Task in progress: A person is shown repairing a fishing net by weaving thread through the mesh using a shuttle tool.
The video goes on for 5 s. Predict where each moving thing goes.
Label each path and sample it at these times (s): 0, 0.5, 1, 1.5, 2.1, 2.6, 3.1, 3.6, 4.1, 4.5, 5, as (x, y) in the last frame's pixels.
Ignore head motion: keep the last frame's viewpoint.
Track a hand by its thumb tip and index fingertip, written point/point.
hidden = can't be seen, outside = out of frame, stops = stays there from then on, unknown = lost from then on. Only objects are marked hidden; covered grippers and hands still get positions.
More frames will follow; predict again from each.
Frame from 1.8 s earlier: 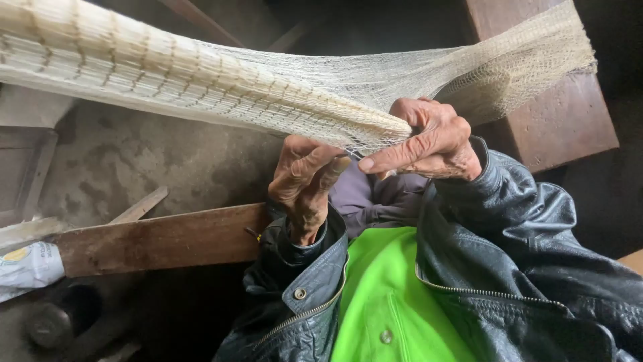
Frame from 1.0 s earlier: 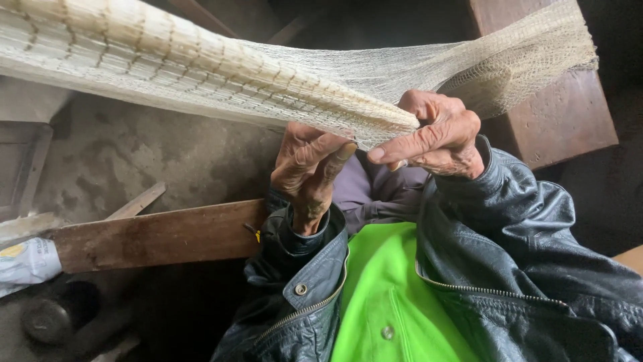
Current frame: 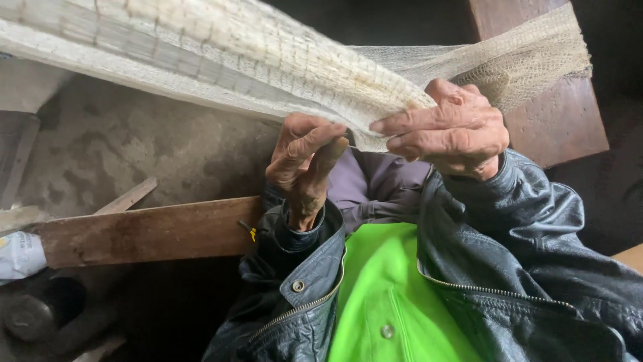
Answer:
cream mesh fishing net: (321, 72) (327, 66) (327, 65) (325, 72) (329, 76) (328, 78) (324, 76) (325, 73) (325, 71) (332, 67) (348, 62)
wooden netting shuttle with white thread: hidden (367, 139) (369, 120) (376, 125) (379, 130) (370, 133) (348, 148) (322, 168) (229, 190) (229, 164) (254, 139)
left hand: (343, 141)/(337, 131) (372, 143)/(370, 128) (363, 128)/(372, 114) (362, 134)/(368, 122) (366, 137)/(373, 126) (349, 134)/(351, 116) (369, 152)/(343, 163) (331, 157)/(337, 178) (230, 234)/(177, 215) (190, 163)/(179, 164) (224, 133)/(218, 128)
right hand: (414, 150)/(395, 150) (469, 157)/(415, 141) (426, 137)/(405, 131) (406, 147)/(401, 141) (422, 134)/(397, 145) (417, 136)/(402, 148) (430, 148)/(418, 131) (377, 141)/(380, 137) (383, 141)/(378, 129) (419, 141)/(412, 136) (501, 91)/(516, 62)

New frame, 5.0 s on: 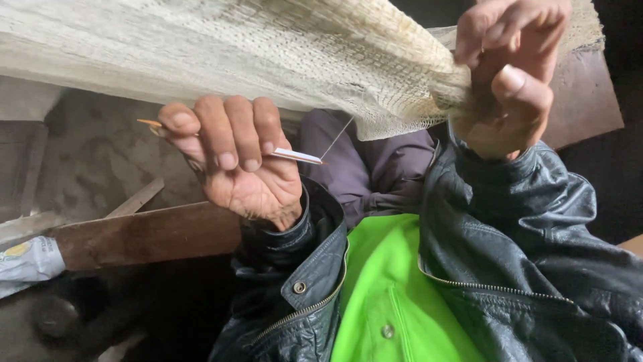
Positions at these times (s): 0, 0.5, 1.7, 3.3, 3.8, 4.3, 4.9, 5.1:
cream mesh fishing net: (332, 52) (325, 54) (309, 74) (303, 76) (302, 80) (303, 78) (300, 72) (297, 75)
wooden netting shuttle with white thread: (231, 143) (232, 138) (155, 243) hidden (286, 166) (320, 175) (282, 159) (285, 152)
left hand: (199, 139)/(191, 135) (196, 127)/(212, 130) outside/(138, 284) unknown
right hand: (497, 73)/(512, 40) (389, 101)/(378, 78) (372, 117)/(358, 111) (358, 117)/(346, 115) (376, 109)/(378, 127) (372, 110)/(370, 120) (372, 105)/(359, 118) (369, 108)/(365, 122)

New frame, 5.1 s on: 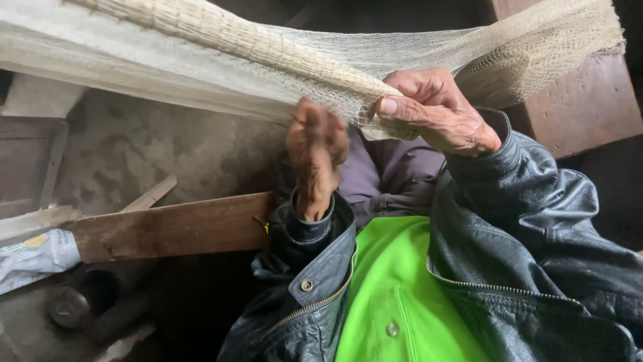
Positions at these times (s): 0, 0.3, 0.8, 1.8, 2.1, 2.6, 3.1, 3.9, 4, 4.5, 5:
cream mesh fishing net: (309, 72) (308, 68) (318, 56) (322, 60) (335, 50) (332, 53) (332, 52) (333, 51) (333, 51) (333, 54) (313, 56)
wooden netting shuttle with white thread: (295, 148) (302, 134) (288, 151) (263, 180) (275, 168) (275, 167) (317, 156) (304, 190) (296, 185) (339, 177) (339, 218)
left hand: (312, 103)/(328, 123) (309, 104)/(307, 108) (341, 131)/(338, 137) (261, 157)/(254, 166) (274, 142)/(269, 148) (269, 137)/(267, 138) (362, 139)/(354, 109) (351, 165)/(352, 155) (339, 162)/(340, 155) (366, 183)/(395, 151) (399, 197)/(400, 179)
right hand: (378, 106)/(375, 120) (382, 104)/(373, 116) (403, 88)/(391, 102) outside (497, 11)/outside unknown

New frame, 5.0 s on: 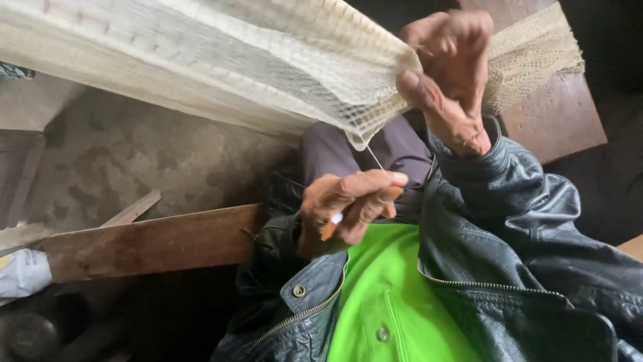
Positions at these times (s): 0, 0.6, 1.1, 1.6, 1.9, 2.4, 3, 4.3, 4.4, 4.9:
cream mesh fishing net: (311, 65) (312, 81) (318, 77) (324, 60) (326, 56) (339, 55) (333, 61) (318, 69) (320, 70) (326, 89)
wooden netting shuttle with white thread: (337, 218) (382, 177) (343, 191) (302, 218) (296, 222) (362, 198) hidden (301, 209) (295, 208) (265, 183)
left hand: (393, 197)/(395, 179) (419, 157)/(429, 138) (388, 171)/(390, 156) (347, 194)/(354, 182) (342, 202)/(353, 186) (417, 183)/(430, 166) (334, 187)/(351, 170) (346, 187)/(351, 180) (339, 185)/(345, 176) (295, 157)/(305, 140)
right hand: (406, 74)/(425, 62) (399, 142)/(387, 131) (398, 127)/(399, 115) (402, 96)/(411, 96) (407, 86)/(412, 85) (422, 79)/(422, 74) (411, 81)/(411, 77) (377, 133)/(433, 108) (379, 134)/(434, 109) (384, 142)/(388, 125)

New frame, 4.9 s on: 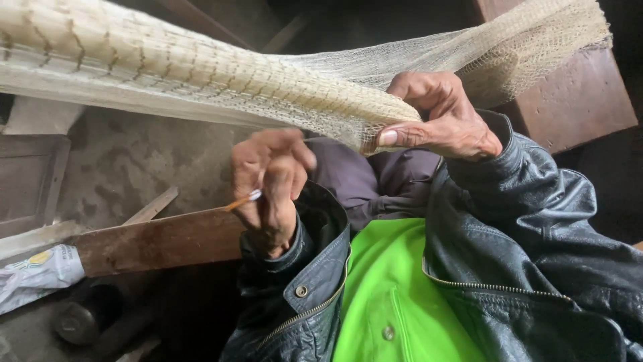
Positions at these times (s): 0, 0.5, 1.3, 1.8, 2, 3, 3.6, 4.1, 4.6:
cream mesh fishing net: (316, 93) (313, 97) (318, 98) (320, 99) (323, 102) (316, 102) (301, 99) (315, 108) (295, 105)
wooden netting shuttle with white thread: (255, 195) (309, 198) (289, 161) (297, 161) (300, 160) hidden hidden (261, 189) (236, 227)
left hand: (283, 169)/(296, 148) (341, 193)/(345, 170) (316, 150)/(321, 143) (327, 152)/(330, 147) (331, 151)/(336, 146) (360, 157)/(353, 146) (342, 167)/(345, 162) (240, 221)/(243, 205) (201, 271)/(200, 272)
right hand: (380, 145)/(384, 126) (368, 142)/(366, 124) (371, 143)/(367, 122) (376, 141)/(371, 121) (378, 141)/(373, 122) (369, 148)/(363, 131) (360, 133)/(360, 116) (360, 147)/(404, 116) (351, 155)/(351, 144)

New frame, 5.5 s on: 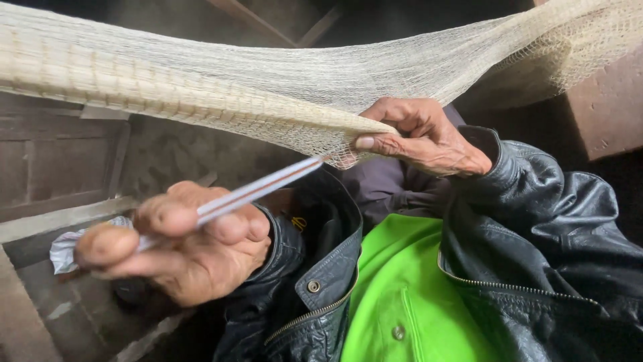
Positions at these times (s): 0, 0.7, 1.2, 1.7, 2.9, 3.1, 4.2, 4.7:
cream mesh fishing net: (306, 101) (311, 107) (308, 111) (299, 112) (312, 91) (309, 80) (319, 84) (321, 83)
wooden netting shuttle with white thread: (211, 209) (179, 66) (148, 185) (74, 121) (398, 61) (436, 54) (313, 152) (348, 152)
left hand: (118, 262)/(117, 245) (86, 148)/(43, 78) (29, 264)/(106, 200) (92, 204)/(45, 178) (532, 134)/(540, 89) (474, 113)/(477, 63) (285, 190)/(304, 163) (325, 179)/(343, 142)
right hand: (363, 149)/(354, 139) (358, 153)/(347, 148) (359, 155)/(349, 148) (361, 151)/(355, 146) (403, 51)/(534, 82) (367, 74)/(486, 55) (372, 126)/(380, 120) (376, 123)/(381, 117)

